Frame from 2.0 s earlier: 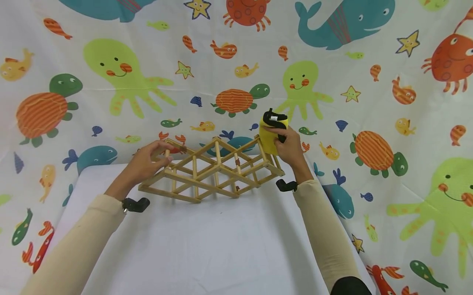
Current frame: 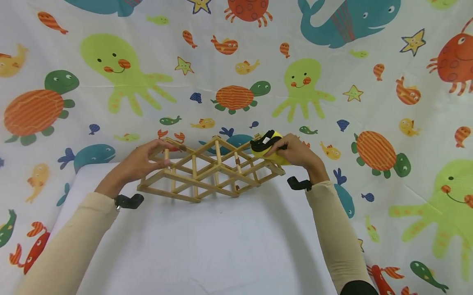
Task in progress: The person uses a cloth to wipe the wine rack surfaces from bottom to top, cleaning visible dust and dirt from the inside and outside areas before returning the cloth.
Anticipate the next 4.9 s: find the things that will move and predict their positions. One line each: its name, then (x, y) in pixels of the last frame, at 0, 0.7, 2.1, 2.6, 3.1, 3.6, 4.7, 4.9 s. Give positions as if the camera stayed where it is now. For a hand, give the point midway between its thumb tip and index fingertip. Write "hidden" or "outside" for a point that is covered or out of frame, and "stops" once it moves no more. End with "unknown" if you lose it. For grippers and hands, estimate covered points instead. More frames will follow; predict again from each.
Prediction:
yellow and black cloth: (268, 146) (276, 141) (284, 139) (267, 134) (272, 127) (282, 144) (281, 150) (290, 161)
right hand: (268, 153) (273, 148) (280, 143) (265, 137) (267, 132) (276, 145) (277, 154) (283, 160)

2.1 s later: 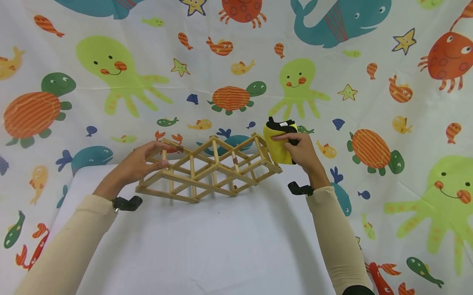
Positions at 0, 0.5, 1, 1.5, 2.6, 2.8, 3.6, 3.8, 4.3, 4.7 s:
yellow and black cloth: (279, 138) (263, 134) (268, 127) (279, 144) (277, 149) (287, 160) (292, 158) (283, 148) (272, 150) (266, 154)
right hand: (276, 142) (261, 137) (263, 132) (272, 144) (274, 153) (279, 159) (286, 158) (279, 145) (265, 149) (263, 154)

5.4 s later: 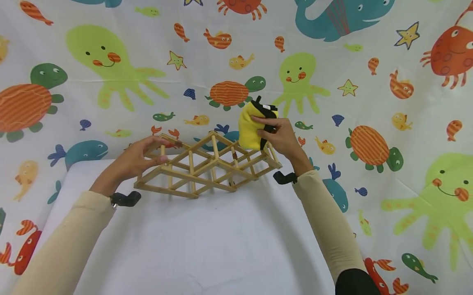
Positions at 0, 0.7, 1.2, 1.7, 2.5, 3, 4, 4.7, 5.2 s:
yellow and black cloth: (255, 125) (244, 120) (245, 119) (235, 144) (234, 146) (236, 151) (246, 130) (268, 144) (257, 158)
right hand: (251, 126) (237, 125) (238, 124) (237, 147) (234, 151) (234, 153) (243, 135) (264, 149) (251, 158)

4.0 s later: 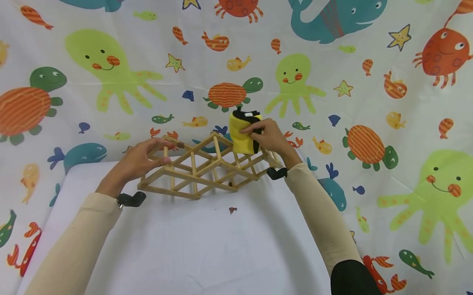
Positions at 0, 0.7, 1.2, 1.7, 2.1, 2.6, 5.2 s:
yellow and black cloth: (244, 131) (266, 144) (255, 158) (253, 160) (254, 161) (253, 161) hidden
right hand: (242, 136) (262, 150) (249, 158) (244, 163) (243, 159) (244, 158) unknown

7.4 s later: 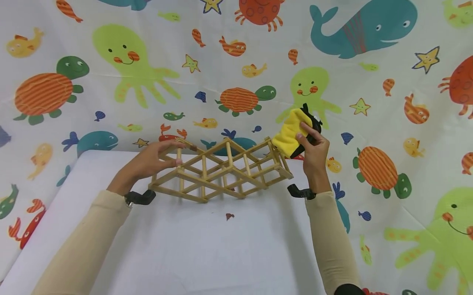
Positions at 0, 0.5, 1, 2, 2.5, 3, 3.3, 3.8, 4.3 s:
yellow and black cloth: (296, 131) (242, 141) (239, 146) (238, 146) (234, 147) (238, 158) (237, 159) (233, 159) (240, 150)
right hand: (294, 128) (237, 136) (233, 143) (233, 150) (232, 151) (232, 156) (230, 155) (226, 153) (229, 142)

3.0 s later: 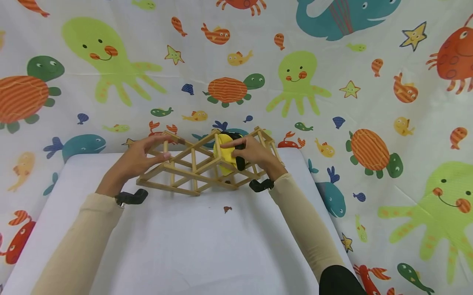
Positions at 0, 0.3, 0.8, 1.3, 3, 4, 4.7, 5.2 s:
yellow and black cloth: (229, 152) (228, 153) (224, 153) (231, 143) hidden (231, 145) (218, 158) (214, 163)
right hand: (223, 150) (221, 149) (217, 148) (219, 136) unknown

